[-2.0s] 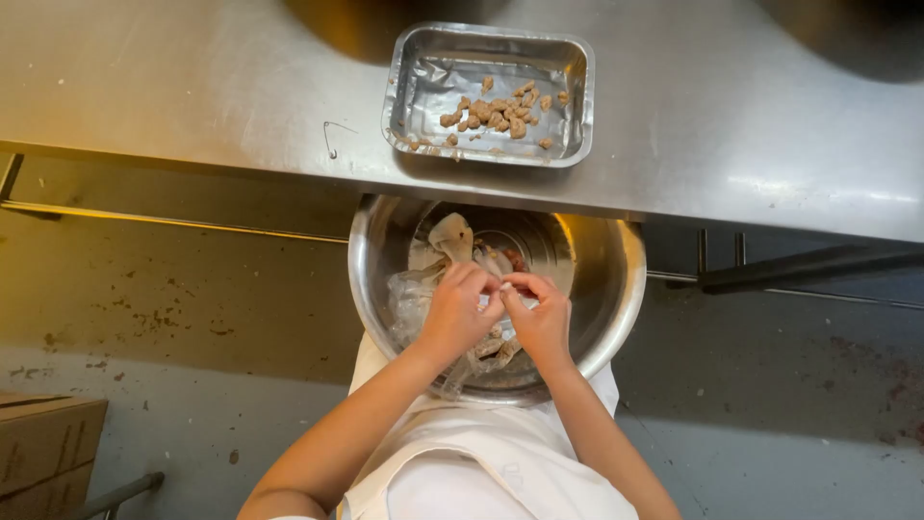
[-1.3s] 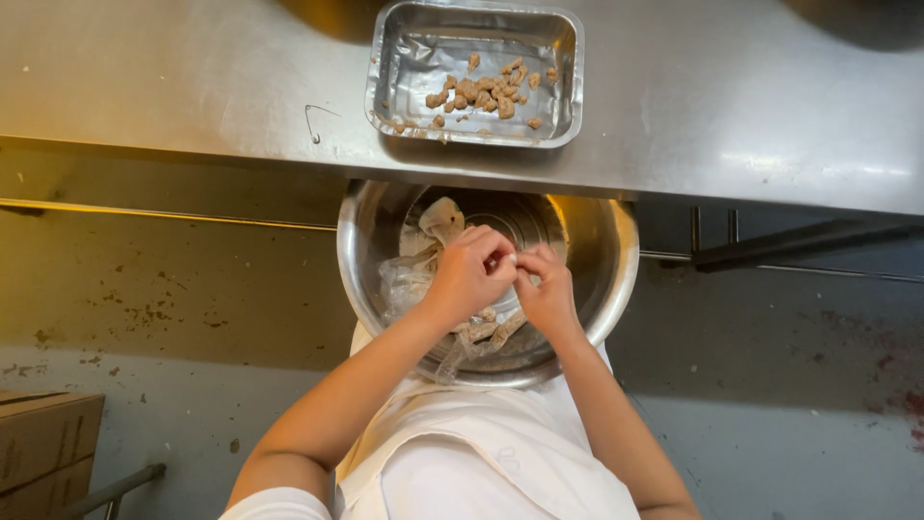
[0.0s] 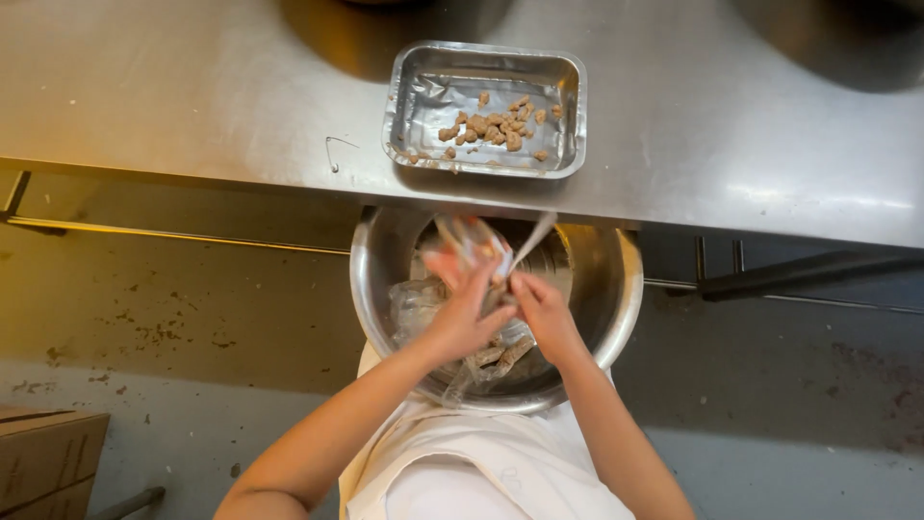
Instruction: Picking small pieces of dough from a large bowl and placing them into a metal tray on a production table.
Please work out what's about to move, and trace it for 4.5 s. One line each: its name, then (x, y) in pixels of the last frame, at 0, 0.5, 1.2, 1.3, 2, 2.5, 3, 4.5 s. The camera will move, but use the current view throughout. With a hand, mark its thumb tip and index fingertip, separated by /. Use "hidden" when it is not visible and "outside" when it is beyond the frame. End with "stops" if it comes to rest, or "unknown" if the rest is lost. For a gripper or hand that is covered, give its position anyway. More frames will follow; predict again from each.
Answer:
white cloth with red print: (471, 248) (472, 311) (465, 315) stops
small sausage in casing: hidden (491, 354) (523, 302) (521, 291) (520, 324) (573, 298) (571, 297) (493, 304)
left hand: (517, 315)/(504, 259) (455, 304)/(459, 288) (495, 182)/(451, 127) (535, 282)/(519, 268) (514, 303)/(533, 286) (529, 265)/(527, 257) (473, 202)/(496, 170) (493, 308)/(495, 299)
right hand: (507, 279)/(498, 276) (500, 368)/(498, 362) (537, 290)/(535, 297) (539, 273)/(530, 277) (517, 295)/(511, 312) (575, 298)/(567, 310) (570, 294)/(561, 303) (499, 307)/(501, 299)

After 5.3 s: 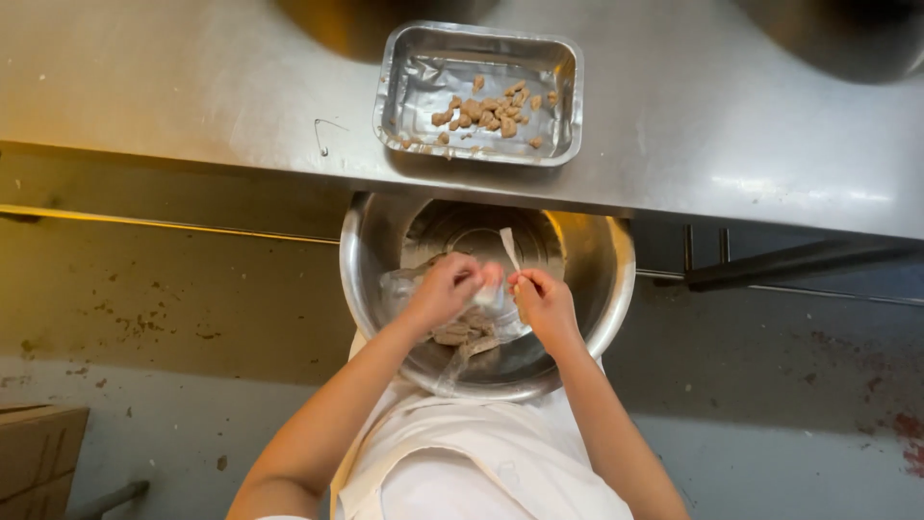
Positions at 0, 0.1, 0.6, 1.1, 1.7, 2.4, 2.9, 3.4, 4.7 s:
white cloth with red print: (487, 292) (499, 278) (424, 240) stops
small sausage in casing: (521, 299) (512, 281) (499, 285) hidden hidden hidden hidden hidden hidden
small sausage in casing: hidden hidden hidden hidden (483, 325) (527, 290) (561, 282) (495, 274) (483, 279)
left hand: (481, 280)/(481, 274) (506, 286)/(498, 241) (477, 256)/(449, 209) (445, 209)/(452, 175) (468, 224)/(481, 245) (514, 287)/(515, 285) (419, 194)/(441, 151) (469, 247)/(478, 268) (479, 277)/(483, 273)
right hand: (522, 282)/(511, 282) (514, 273)/(504, 267) (505, 263)/(489, 260) (477, 315)/(475, 320) (486, 297)/(477, 310) (532, 292)/(528, 306) (560, 281)/(553, 286) (508, 248)/(501, 255) (487, 278)/(484, 275)

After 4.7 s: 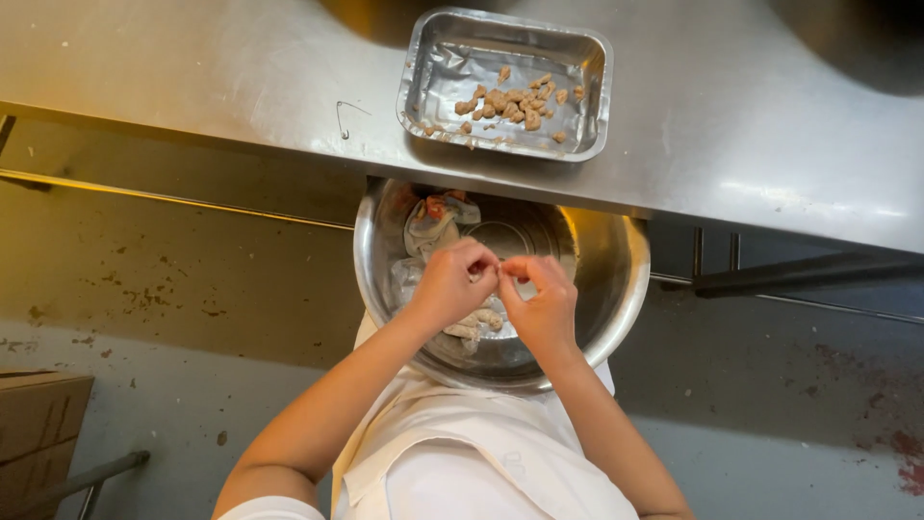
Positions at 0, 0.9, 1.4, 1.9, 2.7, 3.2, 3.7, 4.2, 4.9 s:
white cloth with red print: (436, 224) (507, 274) (454, 232) stops
small sausage in casing: (498, 274) (514, 268) (514, 250) hidden hidden hidden hidden hidden hidden
small sausage in casing: hidden hidden hidden hidden (492, 311) (508, 314) (529, 284) (600, 282) (530, 268)
left hand: (494, 272)/(499, 268) (508, 253)/(506, 250) (468, 218)/(448, 183) (428, 102)/(428, 25) (501, 239)/(513, 244) (438, 209)/(436, 191) (519, 290)/(515, 282) (439, 161)/(465, 116) (534, 256)/(535, 243)
right hand: (503, 273)/(500, 270) (514, 266)/(508, 275) (526, 231)/(511, 233) (453, 329)/(453, 312) (507, 267)/(496, 272) (504, 290)/(491, 300) (531, 291)/(524, 296) (609, 267)/(599, 278) (522, 254)/(519, 260)

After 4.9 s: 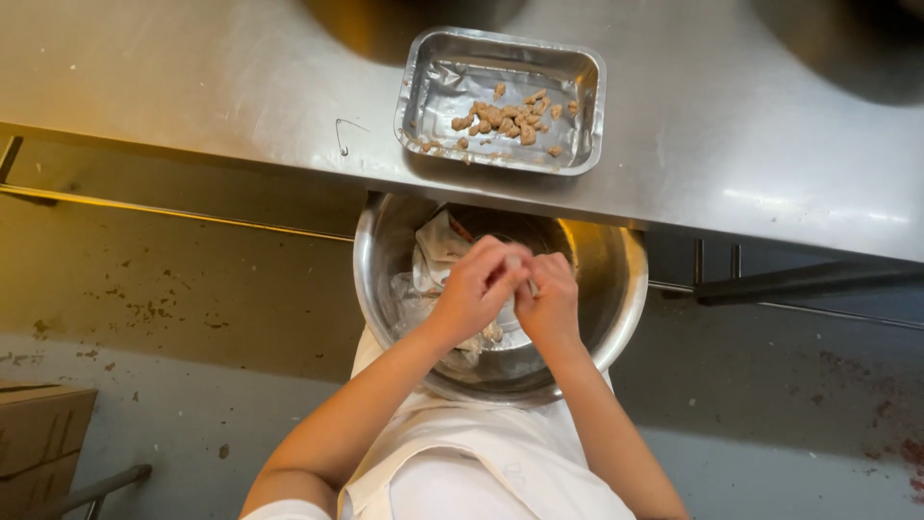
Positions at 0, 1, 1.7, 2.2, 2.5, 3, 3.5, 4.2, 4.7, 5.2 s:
white cloth with red print: (437, 248) (437, 248) (437, 248) (488, 297) (443, 251) (437, 255) (420, 263) stops
small sausage in casing: (525, 282) (499, 308) (502, 318) (500, 282) (495, 287) hidden hidden hidden hidden hidden
small sausage in casing: hidden hidden hidden hidden hidden hidden (479, 290) (501, 311) (555, 290) (562, 279)
left hand: (528, 270)/(529, 257) (493, 307)/(492, 305) (504, 282)/(507, 280) (498, 262)/(498, 259) (375, 180)/(382, 188) (457, 284)/(467, 260) (484, 246)/(488, 276) (491, 281)/(513, 261) (521, 268)/(523, 261) (459, 224)/(470, 179)
right hand: (518, 267)/(515, 273) (505, 305)/(510, 295) (504, 287)/(493, 289) (507, 276)/(501, 277) (503, 268)/(499, 275) (498, 292)/(503, 299) (485, 253)/(478, 259) (501, 284)/(486, 292) (558, 294)/(546, 303) (559, 277)/(553, 284)

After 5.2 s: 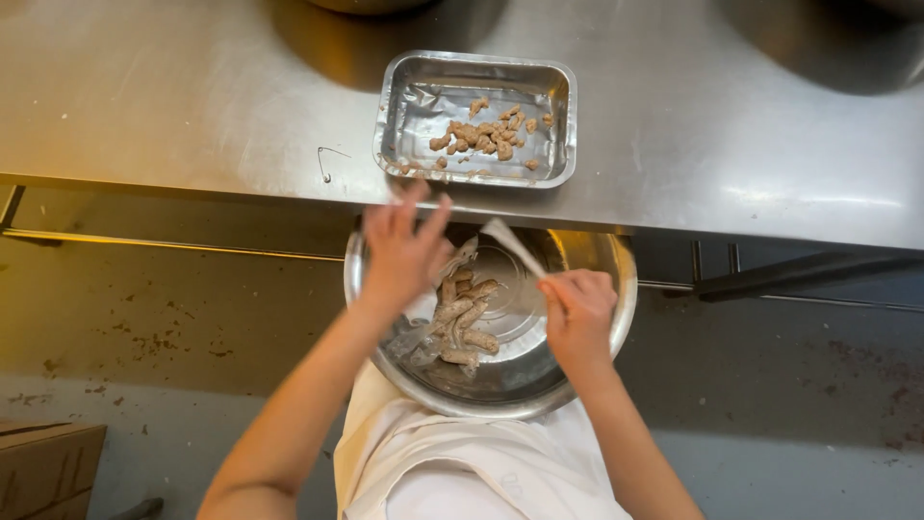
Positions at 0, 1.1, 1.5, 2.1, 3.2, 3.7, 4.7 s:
small sausage in casing: (549, 286) (454, 329) (481, 284) (479, 292) (483, 332) (484, 328) (497, 321)
left hand: (446, 237)/(452, 194) (442, 239)/(441, 231) (331, 200)/(328, 176) (473, 266)/(487, 268) (476, 333)/(476, 328) (477, 321)/(477, 322) (450, 302)/(450, 290)
right hand: (546, 284)/(540, 291) (467, 304)/(465, 304) (511, 269)/(503, 269) (499, 277)/(492, 277) (484, 330)/(493, 322) (494, 323)/(488, 311) (503, 297)/(488, 303)

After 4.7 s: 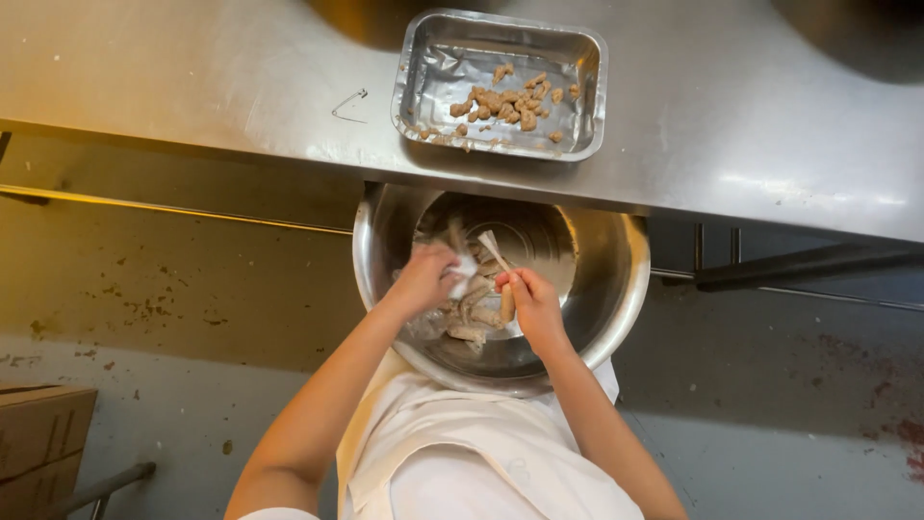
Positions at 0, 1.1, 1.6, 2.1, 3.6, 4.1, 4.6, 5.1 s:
white cloth with red print: (453, 266) (428, 228) stops
small sausage in casing: (507, 300) (379, 10) hidden hidden hidden hidden hidden hidden
small sausage in casing: hidden hidden (479, 287) (497, 299) (503, 286) (502, 292) (495, 302) (499, 300)
left hand: (459, 279)/(458, 268) (380, 94)/(356, 12) (484, 223)/(496, 231) (448, 225)/(459, 200) (492, 246)/(499, 265) (495, 281)/(498, 284) (495, 300)/(498, 294) (483, 246)/(484, 241)
right hand: (514, 276)/(498, 281) (448, 286)/(449, 272) (487, 241)/(481, 250) (494, 273)/(485, 285) (516, 258)/(510, 260) (506, 285)/(502, 283) (503, 297)/(511, 291) (501, 272)/(491, 275)

